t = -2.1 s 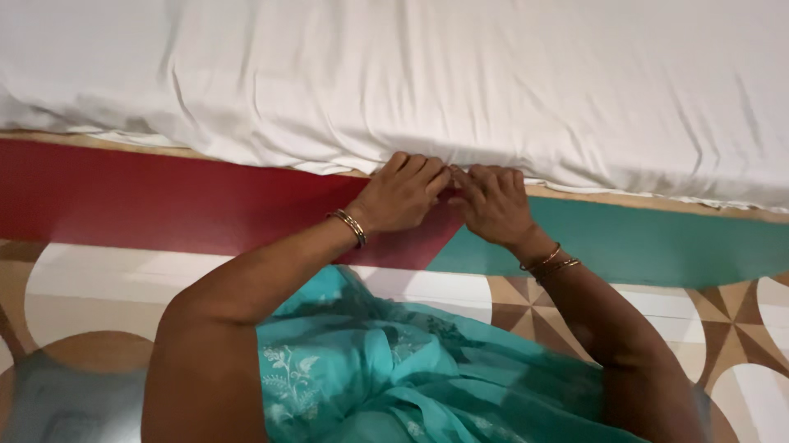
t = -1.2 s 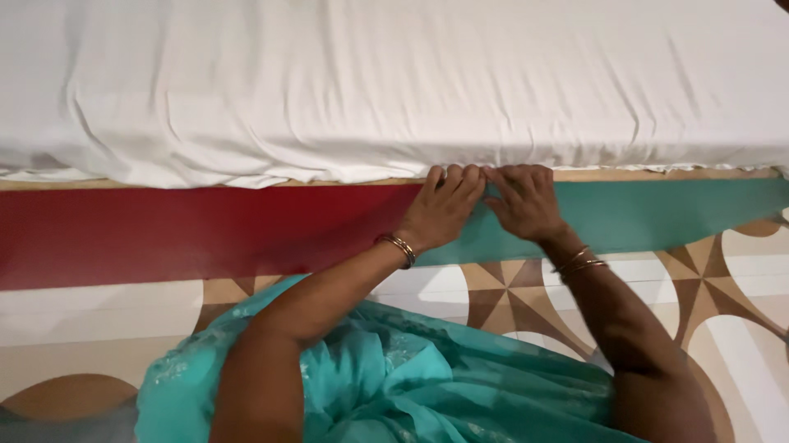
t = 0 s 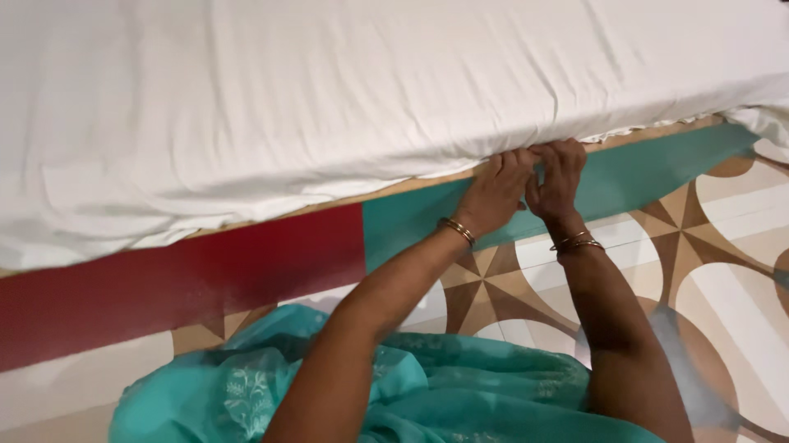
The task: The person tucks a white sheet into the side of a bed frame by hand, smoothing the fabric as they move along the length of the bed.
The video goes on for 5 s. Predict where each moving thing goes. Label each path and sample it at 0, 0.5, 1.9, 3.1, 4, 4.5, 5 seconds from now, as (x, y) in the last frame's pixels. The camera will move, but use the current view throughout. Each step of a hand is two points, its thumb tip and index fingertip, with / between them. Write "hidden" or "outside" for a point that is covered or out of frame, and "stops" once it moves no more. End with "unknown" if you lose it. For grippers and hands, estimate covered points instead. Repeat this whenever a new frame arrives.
white bed sheet: (339, 96) (347, 92) (336, 107) (264, 112) (191, 122) (164, 128) (154, 117)
left hand: (524, 195)/(525, 151) (531, 195)/(536, 150) (491, 184)/(495, 154) (346, 213)/(350, 173) (246, 224)/(227, 190) (185, 226)/(176, 228) (70, 245)/(36, 244)
right hand: (531, 162)/(533, 149) (558, 154)/(559, 145) (510, 173)/(509, 159) (362, 181)/(350, 153) (290, 215)/(269, 179) (208, 218)/(206, 221) (115, 276)/(61, 241)

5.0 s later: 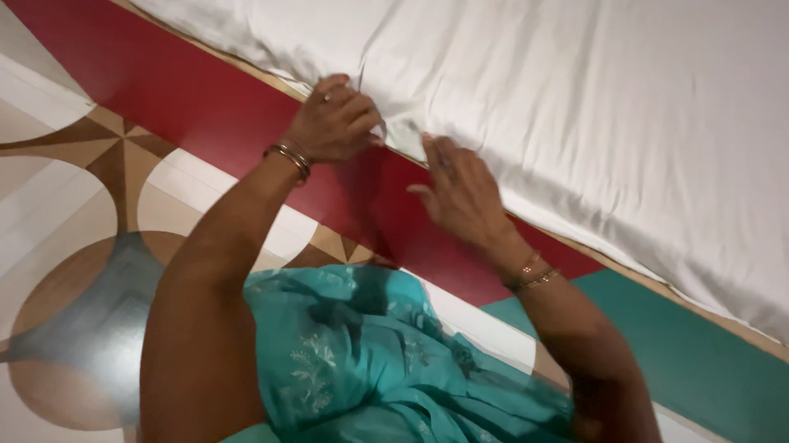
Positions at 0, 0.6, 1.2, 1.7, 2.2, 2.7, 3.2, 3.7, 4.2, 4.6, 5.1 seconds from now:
white bed sheet: (549, 105) (541, 91) (538, 102) (531, 98) (529, 102) (541, 115) (524, 106) (526, 116) (540, 143) (543, 129) (531, 125)
left hand: (384, 134)/(374, 120) (358, 119)/(354, 102) (329, 98)/(321, 90) (358, 107)/(346, 99) (339, 117)/(348, 93) (328, 121)/(339, 111) (297, 98)/(301, 89) (337, 121)/(336, 108) (365, 132)/(359, 118) (439, 170)/(447, 168) (436, 176)/(452, 172)
right hand: (415, 184)/(423, 139) (407, 145)/(404, 139) (355, 121)/(356, 117) (352, 122)/(356, 104) (361, 126)/(363, 90) (374, 136)/(368, 118) (349, 144)/(340, 114) (371, 168)/(362, 131) (406, 173)/(388, 135) (515, 229)/(495, 197) (513, 229)/(498, 195)

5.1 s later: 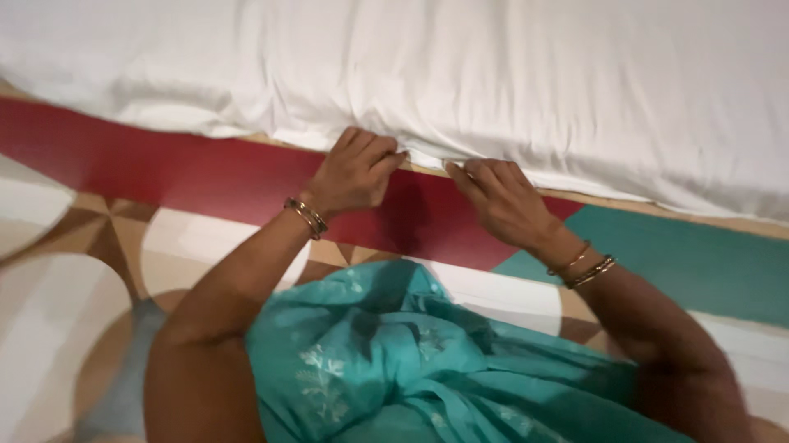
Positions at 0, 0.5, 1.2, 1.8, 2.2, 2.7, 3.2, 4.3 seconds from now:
white bed sheet: (462, 84) (468, 75) (519, 65) (543, 62) (540, 67) (531, 63) (532, 68) (516, 68)
left hand: (388, 166)/(401, 157) (432, 170)/(423, 157) (499, 183)/(500, 166) (531, 181)/(544, 185) (535, 199)/(551, 186) (531, 222)/(552, 184) (533, 180)/(543, 175) (434, 169)/(451, 163)
right hand: (481, 193)/(452, 166) (479, 192)/(469, 168) (552, 196)/(548, 184) (647, 207)/(642, 195) (641, 210)/(633, 195) (605, 210)/(605, 189) (597, 206)/(599, 195) (534, 210)/(533, 182)

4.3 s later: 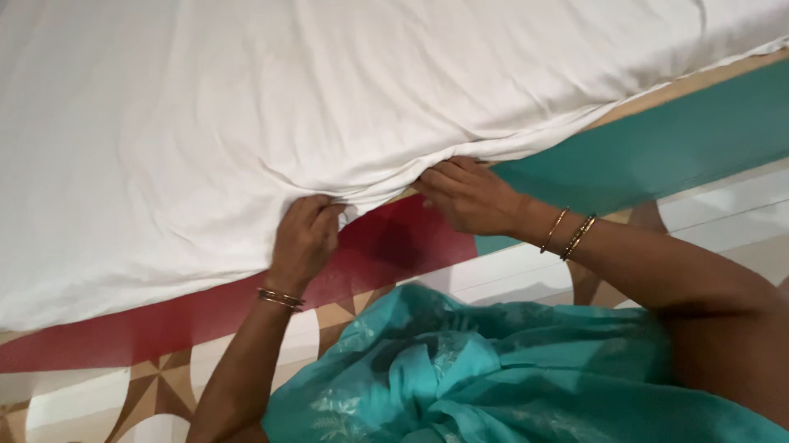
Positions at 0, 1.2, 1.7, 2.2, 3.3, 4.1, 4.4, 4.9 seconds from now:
white bed sheet: (339, 105) (309, 128) (311, 134) (296, 132) (305, 126) (335, 115) (351, 108) (342, 108)
left hand: (333, 217)/(341, 205) (318, 229)/(324, 213) (268, 250)/(282, 234) (276, 244)/(284, 234) (357, 215)/(343, 196) (430, 203)/(435, 173) (456, 192)/(443, 173) (464, 213)/(469, 165)
right hand: (435, 202)/(416, 181) (387, 213)/(372, 188) (346, 240)/(329, 208) (351, 243)/(320, 222) (414, 206)/(391, 185) (497, 158)/(474, 158) (476, 171)/(457, 153) (535, 159)/(515, 146)

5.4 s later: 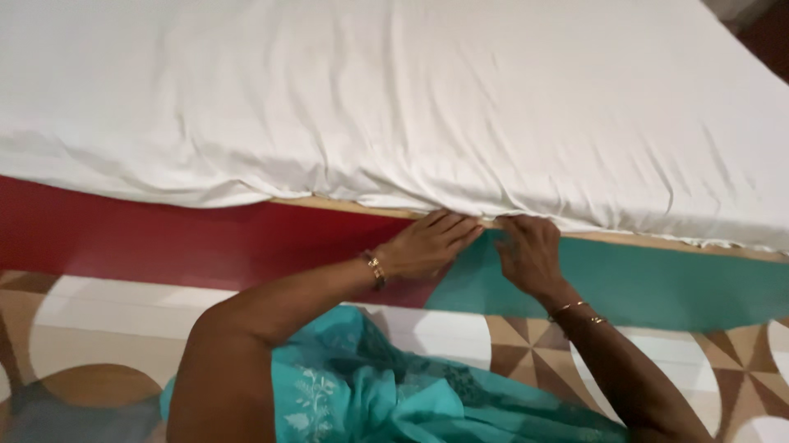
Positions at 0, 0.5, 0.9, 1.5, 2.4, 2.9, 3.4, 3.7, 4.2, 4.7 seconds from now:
white bed sheet: (401, 108) (393, 98) (380, 96) (377, 105) (377, 101) (377, 122) (390, 125) (401, 130) (381, 122) (379, 120)
left hand: (453, 252)/(480, 225) (413, 237)/(417, 205) (392, 236)/(407, 204) (372, 231)/(370, 194) (324, 214)/(320, 200) (377, 224)/(375, 202) (412, 230)/(418, 199) (413, 221)/(409, 214) (399, 239)/(414, 198) (402, 209)/(404, 202)
right hand: (496, 243)/(499, 219) (427, 237)/(427, 204) (425, 236)/(421, 202) (383, 227)/(377, 195) (345, 232)/(332, 199) (407, 221)/(391, 201) (446, 220)/(441, 198) (461, 216)/(454, 210) (437, 234)/(439, 190) (444, 218)/(437, 211)

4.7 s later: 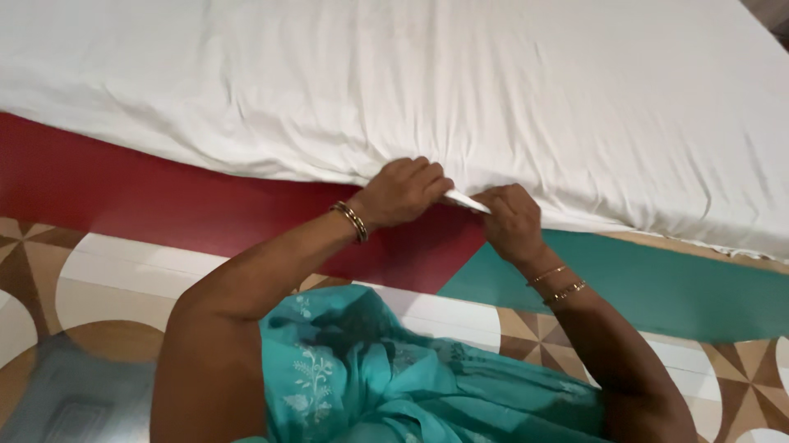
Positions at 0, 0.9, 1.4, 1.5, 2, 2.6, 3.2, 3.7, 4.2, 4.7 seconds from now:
white bed sheet: (425, 101) (420, 100) (429, 97) (428, 99) (431, 102) (440, 106) (435, 98) (413, 95) (420, 94) (406, 95)
left hand: (440, 193)/(443, 186) (420, 186)/(422, 182) (401, 153)/(428, 135) (405, 151)/(424, 140) (415, 177)/(435, 168) (447, 180)/(455, 175) (374, 165)/(392, 151) (331, 164)/(357, 151) (288, 147)/(309, 140) (345, 158)/(378, 139)
right hand: (480, 206)/(474, 198) (484, 203)/(464, 195) (474, 184)/(467, 146) (482, 179)/(464, 154) (490, 210)/(466, 194) (542, 212)/(530, 195) (477, 183)/(465, 152) (472, 203)/(445, 183) (443, 196)/(423, 186) (450, 204)/(431, 165)

